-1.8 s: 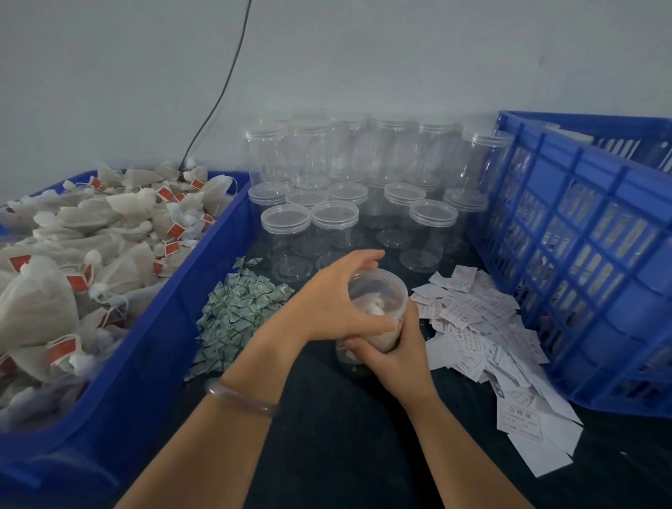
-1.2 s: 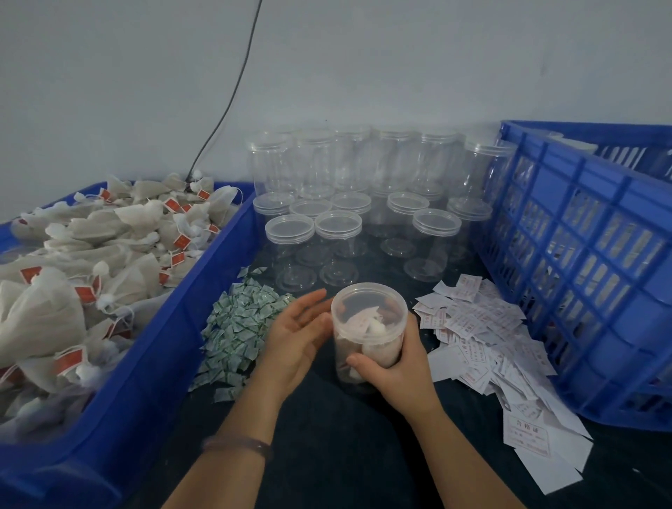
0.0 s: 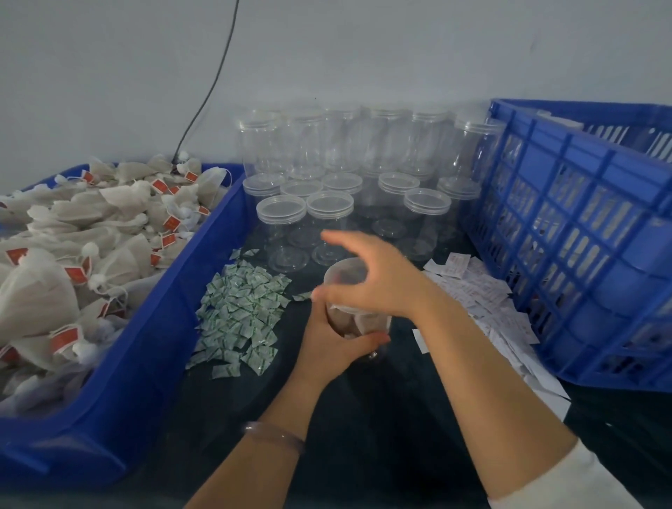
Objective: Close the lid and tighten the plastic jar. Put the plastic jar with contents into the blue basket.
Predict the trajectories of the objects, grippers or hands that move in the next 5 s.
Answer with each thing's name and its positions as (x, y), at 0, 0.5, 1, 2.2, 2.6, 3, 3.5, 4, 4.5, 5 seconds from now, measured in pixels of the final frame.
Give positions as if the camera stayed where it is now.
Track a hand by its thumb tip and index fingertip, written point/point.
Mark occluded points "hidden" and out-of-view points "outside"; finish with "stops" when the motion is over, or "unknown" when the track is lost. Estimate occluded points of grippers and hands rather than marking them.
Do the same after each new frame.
clear plastic jar: (357, 317) (347, 313) (341, 310) (342, 307) (345, 298) (351, 302) (569, 73) (642, 65) (606, 139) (579, 142)
clear round jar lid: (351, 278) (339, 286) (333, 282) (334, 282) (342, 279) (349, 283) (571, 38) (649, 14) (602, 126) (577, 126)
left hand: (384, 341)/(350, 290) (381, 336)/(347, 282) (376, 337)/(349, 295) (379, 335)/(351, 296) (377, 309)/(354, 289) (372, 315)/(353, 288) (575, 129)/(541, 77) (632, 74)/(598, 4) (573, 125)/(564, 139) (514, 118)/(524, 114)
right hand: (308, 295)/(314, 233) (309, 312)/(310, 261) (306, 295)/(319, 260) (306, 290)/(320, 255) (310, 297)/(340, 270) (312, 309)/(339, 267) (484, 93)/(534, 31) (597, 29)/(649, 0) (576, 154)/(582, 133) (572, 161)/(579, 144)

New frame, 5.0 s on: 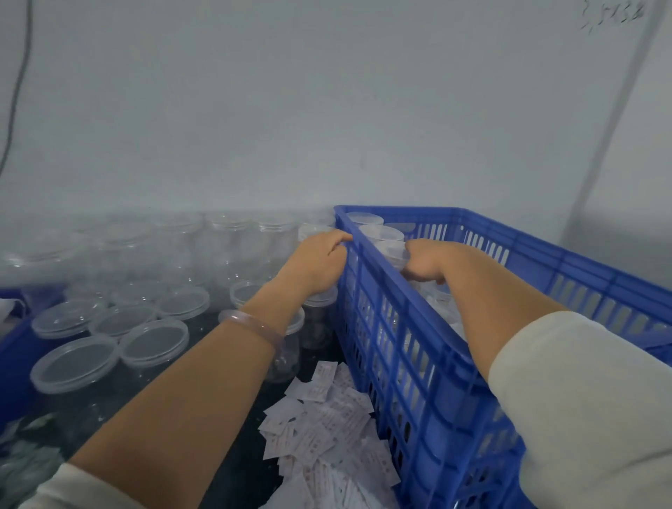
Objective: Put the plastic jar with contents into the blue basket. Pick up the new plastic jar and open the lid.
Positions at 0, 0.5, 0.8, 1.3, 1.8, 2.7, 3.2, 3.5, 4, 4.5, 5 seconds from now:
clear plastic jar: (281, 349) (281, 349) (278, 343) (166, 481) outside outside outside outside outside outside outside
clear round jar lid: (288, 318) (288, 318) (279, 318) (170, 431) (138, 468) (142, 457) (140, 456) (143, 456) (138, 454) (145, 453) (132, 465)
left hand: (337, 243)/(349, 234) (263, 304)/(268, 284) (271, 346)/(265, 320) (210, 495)/(166, 418) outside/(129, 473) outside/(136, 472) outside/(137, 470) outside/(136, 469) outside/(134, 469) outside/(136, 472) outside/(141, 469)
right hand: (395, 278)/(401, 256) (275, 302)/(273, 295) (274, 335)/(278, 317) (142, 490)/(178, 428) (112, 505)/(151, 449) (131, 499)/(179, 418) (148, 465)/(189, 407) (170, 449)/(188, 410) (144, 468)/(181, 415) (159, 467)/(183, 412) (131, 494)/(176, 412)

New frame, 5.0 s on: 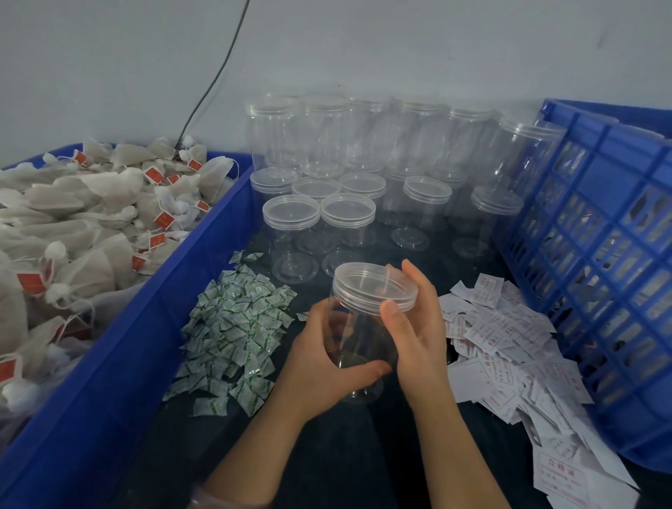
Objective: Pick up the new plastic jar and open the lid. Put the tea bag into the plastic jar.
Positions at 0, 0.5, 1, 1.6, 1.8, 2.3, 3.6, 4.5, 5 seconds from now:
clear plastic jar: (366, 336) (364, 333) (321, 307) (337, 327) (302, 327) (245, 311) (233, 327) stops
clear round jar lid: (375, 285) (411, 277) (386, 316) (388, 331) stops
white tea bag with red tag: hidden hidden hidden hidden hidden hidden hidden (165, 238) (154, 249)
left hand: (384, 370)/(353, 301) (385, 371)/(352, 298) (360, 327)/(300, 278) (309, 318)/(322, 294) (267, 287)/(252, 224) (127, 269)/(123, 253) (196, 219)/(220, 216) (160, 225)/(154, 232) (157, 251)/(166, 238)
right hand: (380, 305)/(398, 259) (406, 293)/(431, 259) (356, 325)/(409, 279) (315, 359)/(341, 284) (269, 368)/(310, 273) (211, 352)/(260, 265) (197, 370)/(246, 275) (192, 377)/(245, 277) (187, 381)/(246, 276)

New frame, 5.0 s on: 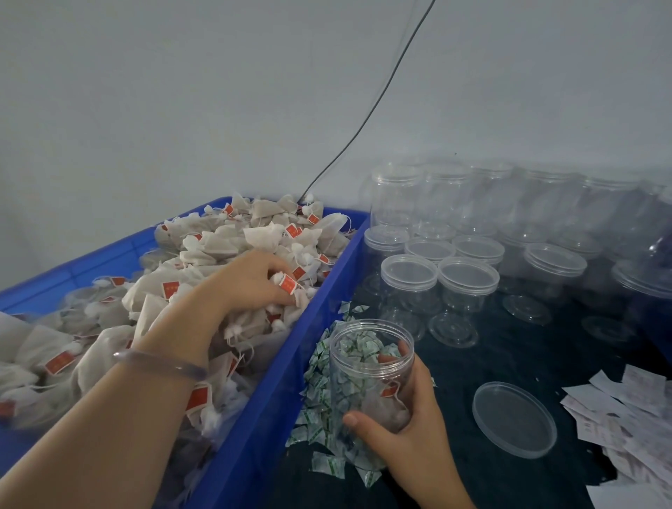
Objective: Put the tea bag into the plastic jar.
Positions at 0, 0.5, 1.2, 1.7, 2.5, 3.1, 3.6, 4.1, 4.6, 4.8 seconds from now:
white tea bag with red tag: (385, 407) (385, 406) (394, 410) (395, 412) stops
white tea bag with red tag: (292, 297) (316, 239) (362, 391) (361, 391) (361, 392) (355, 399) stops
white tea bag with red tag: hidden hidden hidden (294, 305) (348, 272) (378, 388) stops
white tea bag with red tag: hidden hidden hidden hidden hidden hidden hidden (287, 277) (349, 282) (379, 270)
left hand: (294, 299)/(302, 288) (301, 210)/(313, 194) (391, 333)/(404, 331) (301, 299)/(304, 303) (356, 291)/(369, 260) (363, 287)/(377, 289) (258, 301)/(252, 298) (290, 257)/(283, 262) (349, 311)/(372, 271) (382, 281)/(393, 260)
right hand: (334, 440)/(387, 339) (334, 430)/(385, 334) (337, 420)/(381, 337) (340, 423)/(380, 340) (338, 418)/(382, 337) (340, 420)/(386, 340) (340, 423)/(385, 338) (338, 425)/(381, 341) (338, 420)/(380, 339) (339, 419)/(380, 340)

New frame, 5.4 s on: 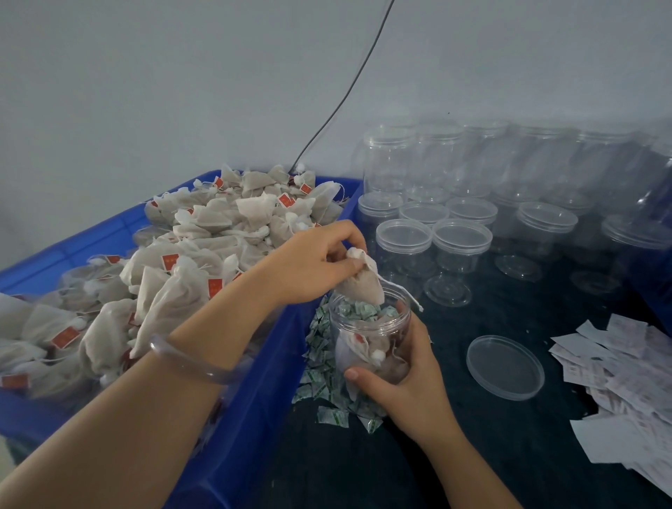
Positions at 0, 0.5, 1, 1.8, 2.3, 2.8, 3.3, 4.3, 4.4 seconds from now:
white tea bag with red tag: (361, 281) (360, 311) (358, 315) (353, 317) (352, 315) (353, 314) (351, 314) stops
white tea bag with red tag: hidden hidden hidden hidden (275, 251) (294, 260) (369, 297) (376, 316) (375, 335)
left hand: (364, 259)/(368, 259) (367, 302)/(374, 307) (363, 288)/(379, 305) (264, 279)/(279, 274) (288, 221)/(290, 217) (308, 204)/(310, 194) (376, 220)/(384, 210) (383, 270)/(387, 265) (383, 300)/(382, 292)

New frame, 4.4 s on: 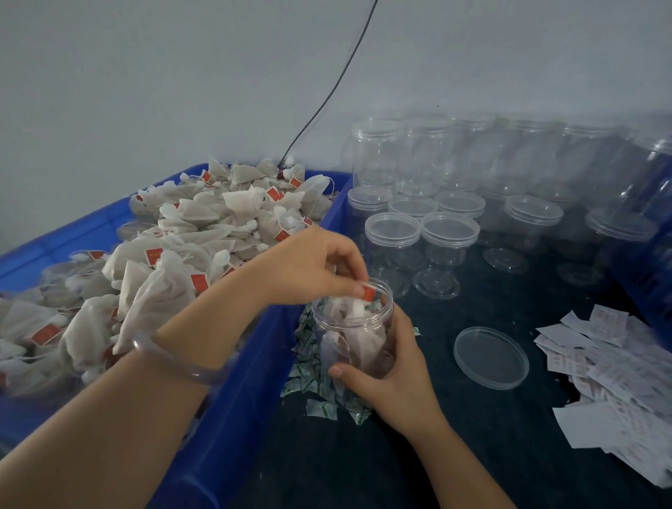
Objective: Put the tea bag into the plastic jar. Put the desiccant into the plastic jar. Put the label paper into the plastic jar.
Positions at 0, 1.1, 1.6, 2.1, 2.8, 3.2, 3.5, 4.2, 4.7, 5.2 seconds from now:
clear plastic jar: (354, 338) (484, 369) (465, 370) (462, 370) (457, 365) (458, 363) (462, 366) (457, 368) (466, 369) (464, 368)
clear round jar lid: (490, 358) (490, 358) (490, 358) (490, 358) (490, 358) (490, 358) (490, 358) (486, 355) (483, 353) (485, 337)
white tea bag with red tag: (362, 327) (472, 349) (451, 351) (458, 354) (447, 345) (447, 347) (449, 347) (442, 347) (447, 359) (445, 357)
white printed label paper: (586, 425) (586, 425) (586, 425) (586, 425) (586, 425) (570, 426) (578, 338) (466, 357) (469, 365) (467, 364)
left hand: (370, 293)/(369, 285) (425, 267)/(427, 254) (406, 315)/(403, 316) (469, 321)/(466, 280) (476, 392)/(448, 323) (479, 389)/(446, 326) (476, 392)/(452, 333) (489, 396)/(450, 330) stops
right hand: (328, 368)/(364, 294) (446, 406)/(492, 325) (425, 405)/(476, 340) (426, 400)/(472, 330) (478, 442)/(504, 359) (554, 469)/(538, 431) (603, 327)/(649, 297) (472, 332)/(457, 360) (505, 336)/(517, 326) (481, 304)/(477, 304)

